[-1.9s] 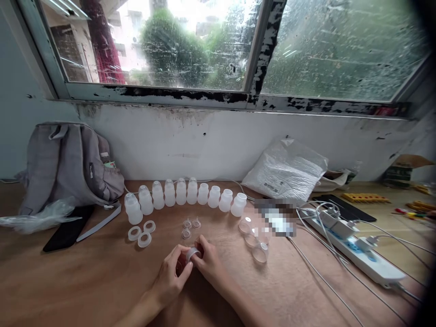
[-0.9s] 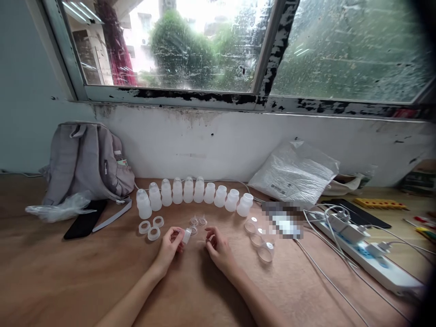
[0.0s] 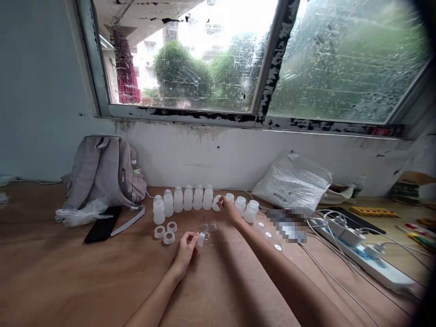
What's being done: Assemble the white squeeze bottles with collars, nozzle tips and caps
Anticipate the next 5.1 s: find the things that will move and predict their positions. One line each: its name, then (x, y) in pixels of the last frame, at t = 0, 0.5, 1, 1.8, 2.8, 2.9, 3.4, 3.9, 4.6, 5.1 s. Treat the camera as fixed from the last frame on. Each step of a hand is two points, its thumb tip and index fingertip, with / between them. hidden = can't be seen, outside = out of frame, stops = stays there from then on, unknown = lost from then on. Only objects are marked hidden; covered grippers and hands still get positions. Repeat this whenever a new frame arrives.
white squeeze bottle: (217, 203) (231, 228) (221, 238) (224, 241) (223, 241) (223, 241) (219, 245) (218, 262) (218, 262) (217, 247)
white collar with nozzle tip: (200, 240) (201, 240) (202, 238) (204, 241) (206, 237) (207, 238) (201, 241) (194, 247) (195, 248) (201, 233)
left hand: (199, 233)/(198, 238) (200, 234)/(198, 238) (199, 233)/(200, 236) (200, 235)/(200, 240) (203, 235)/(201, 231) (205, 235)/(201, 231) (200, 232)/(205, 232) (204, 242)/(206, 246) (205, 243)/(205, 248) (208, 238)/(210, 234)
right hand: (219, 202)/(217, 200) (229, 220)/(231, 213) (221, 249)/(221, 234) (220, 253)/(218, 237) (220, 250)/(219, 242) (220, 252)/(219, 242) (215, 260)/(214, 246) (213, 257)/(207, 266) (213, 256)/(203, 273) (217, 243)/(204, 253)

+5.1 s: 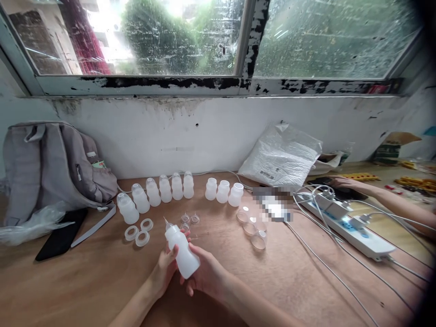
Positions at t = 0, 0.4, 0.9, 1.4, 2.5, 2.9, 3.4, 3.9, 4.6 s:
white squeeze bottle: (184, 256) (184, 261) (182, 262) (184, 260) (180, 260) (182, 275) (186, 281) (188, 269) (207, 228)
white collar with nozzle tip: (172, 234) (176, 235) (182, 235) (196, 239) (201, 252) (203, 264) (206, 271) (206, 260) (220, 216)
clear plastic cap: (261, 225) (261, 213) (261, 201) (212, 227) (207, 251) (210, 262) (211, 260) (211, 257) (224, 212)
left hand: (178, 241)/(185, 232) (183, 250)/(188, 243) (186, 255)/(188, 247) (191, 261)/(188, 241) (181, 251)/(185, 249) (171, 261)/(179, 268) (173, 268)/(182, 276) (178, 262)/(186, 263) (188, 263)/(190, 239)
right hand: (191, 243)/(176, 257) (231, 214)/(230, 213) (256, 201)/(257, 198) (219, 215)/(220, 223) (205, 236)/(210, 250) (210, 247)/(215, 263) unknown

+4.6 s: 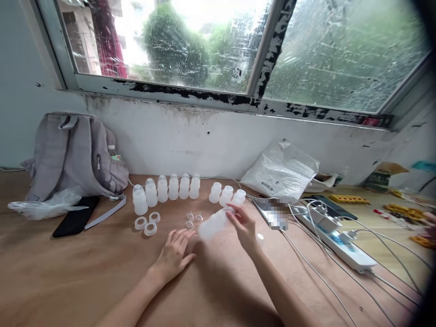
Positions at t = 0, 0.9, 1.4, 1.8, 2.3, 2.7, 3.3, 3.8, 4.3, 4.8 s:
white squeeze bottle: (213, 225) (205, 189) stops
white collar with nozzle tip: (226, 214) (207, 180) stops
white collar ring: (155, 217) (155, 217) (154, 218) (180, 238) (186, 237) (188, 241) (193, 245) stops
clear nozzle tip: (199, 218) (199, 218) (199, 218) (199, 222) (202, 231) (193, 238) (193, 244) stops
clear plastic cap: (231, 211) (208, 176) stops
left hand: (193, 253)/(197, 232) (169, 229)/(173, 218) (166, 225)/(166, 213) (183, 238)/(187, 231) (191, 242)/(189, 230) (191, 245)/(191, 232) (197, 254)/(194, 238) (195, 241)/(195, 237) (194, 242)/(195, 241) (194, 243)/(194, 243)
right hand: (229, 213)/(227, 205) (205, 180)/(206, 175) (209, 183)/(207, 175) (201, 224)/(201, 219) (206, 232)/(203, 227) (199, 244)/(193, 234) (195, 242)/(193, 240) (195, 242)/(193, 240) (196, 240)/(196, 239) (196, 243)/(196, 243)

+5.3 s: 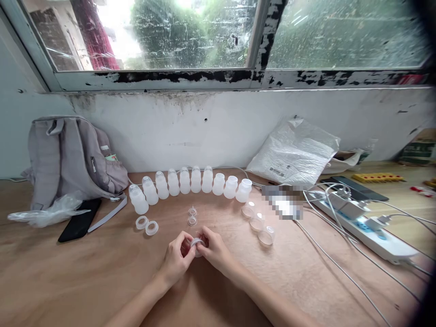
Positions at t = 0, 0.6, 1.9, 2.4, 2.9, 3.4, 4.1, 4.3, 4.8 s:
white squeeze bottle: (219, 184) (219, 184) (219, 184) (219, 184) (219, 184) (217, 183) (211, 217) (207, 221) (204, 231)
white collar ring: (196, 244) (198, 245) (192, 241) (191, 236) (192, 235) (188, 232) (184, 229) stops
clear nozzle tip: (196, 245) (198, 246) (191, 238) (191, 231) (186, 234) (180, 233) (176, 231) (174, 231) (176, 228)
left hand: (195, 246)/(194, 246) (198, 252)/(196, 248) (192, 246)/(193, 238) (193, 242)/(193, 230) (190, 235)/(189, 231) (184, 229)/(182, 230) (179, 226)/(182, 227) stops
right hand: (202, 246)/(200, 243) (203, 246)/(201, 243) (198, 245)/(193, 242) (198, 235)/(194, 230) (204, 230)/(203, 217) (216, 188)/(220, 175) (209, 214)/(209, 209) (204, 226)/(206, 208) (204, 239)/(202, 223)

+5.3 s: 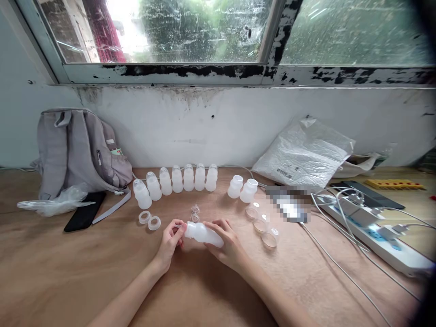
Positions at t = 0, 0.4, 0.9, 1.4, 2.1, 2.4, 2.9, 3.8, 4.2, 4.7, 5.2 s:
white squeeze bottle: (206, 234) (205, 235) (209, 232) (211, 233) (212, 234) (213, 234) (212, 235) (213, 236) (212, 237) (211, 242) (206, 254)
white collar ring: (190, 230) (188, 230) (192, 228) (191, 231) (195, 231) (195, 231) (194, 233) (194, 233) (194, 235) (191, 241) (187, 247)
clear nozzle tip: (184, 228) (182, 229) (185, 228) (185, 231) (188, 230) (188, 230) (187, 232) (187, 233) (186, 236) (184, 240) hidden
left hand: (185, 225)/(186, 228) (185, 224)/(184, 230) (186, 225)/(187, 228) (186, 225)/(185, 235) (190, 232)/(189, 228) (190, 236)/(190, 230) (188, 229)/(189, 231) (191, 231)/(191, 230) (196, 242)/(196, 229) (196, 243)/(198, 235) (194, 256)/(198, 241)
right hand: (209, 243)/(203, 225) (205, 246)/(202, 228) (215, 222)/(213, 224) (212, 232)/(214, 227) (215, 224)/(213, 227) (216, 223)/(215, 226) (214, 224)/(214, 227) (215, 224)/(214, 227) (214, 224)/(214, 229) (213, 236)/(214, 234) (207, 260)/(203, 249)

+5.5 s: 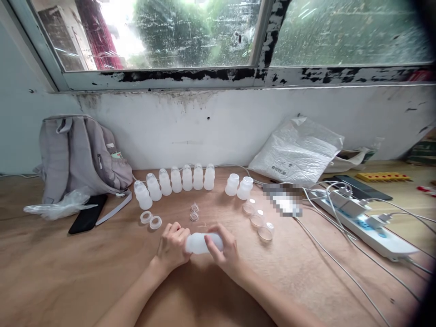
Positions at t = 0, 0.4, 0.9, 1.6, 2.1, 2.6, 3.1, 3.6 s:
white squeeze bottle: (204, 243) (203, 253) (200, 241) (192, 235) (188, 233) (188, 238) (189, 238) (189, 241)
white collar ring: (187, 243) (186, 250) (186, 235) (185, 216) (194, 216) (199, 223) (204, 231) (206, 237)
clear nozzle tip: hidden hidden hidden (182, 207) (199, 209) (205, 217) (211, 229) (213, 236)
clear plastic cap: (266, 232) (266, 232) (266, 232) (266, 232) (263, 234) (258, 224) (223, 227) (215, 234)
left hand: (191, 245)/(188, 246) (190, 251)/(193, 246) (188, 244)/(186, 245) (192, 232)/(193, 224) (189, 229)/(191, 221) (188, 230)/(192, 224) (187, 230)/(190, 227) (192, 236)/(192, 234)
right hand: (206, 239)/(206, 238) (207, 262)/(204, 251) (204, 227)/(206, 234) (199, 238)/(197, 233) (248, 220)/(247, 219) (252, 227)/(254, 221) (228, 236)/(225, 223) (217, 226)/(221, 238)

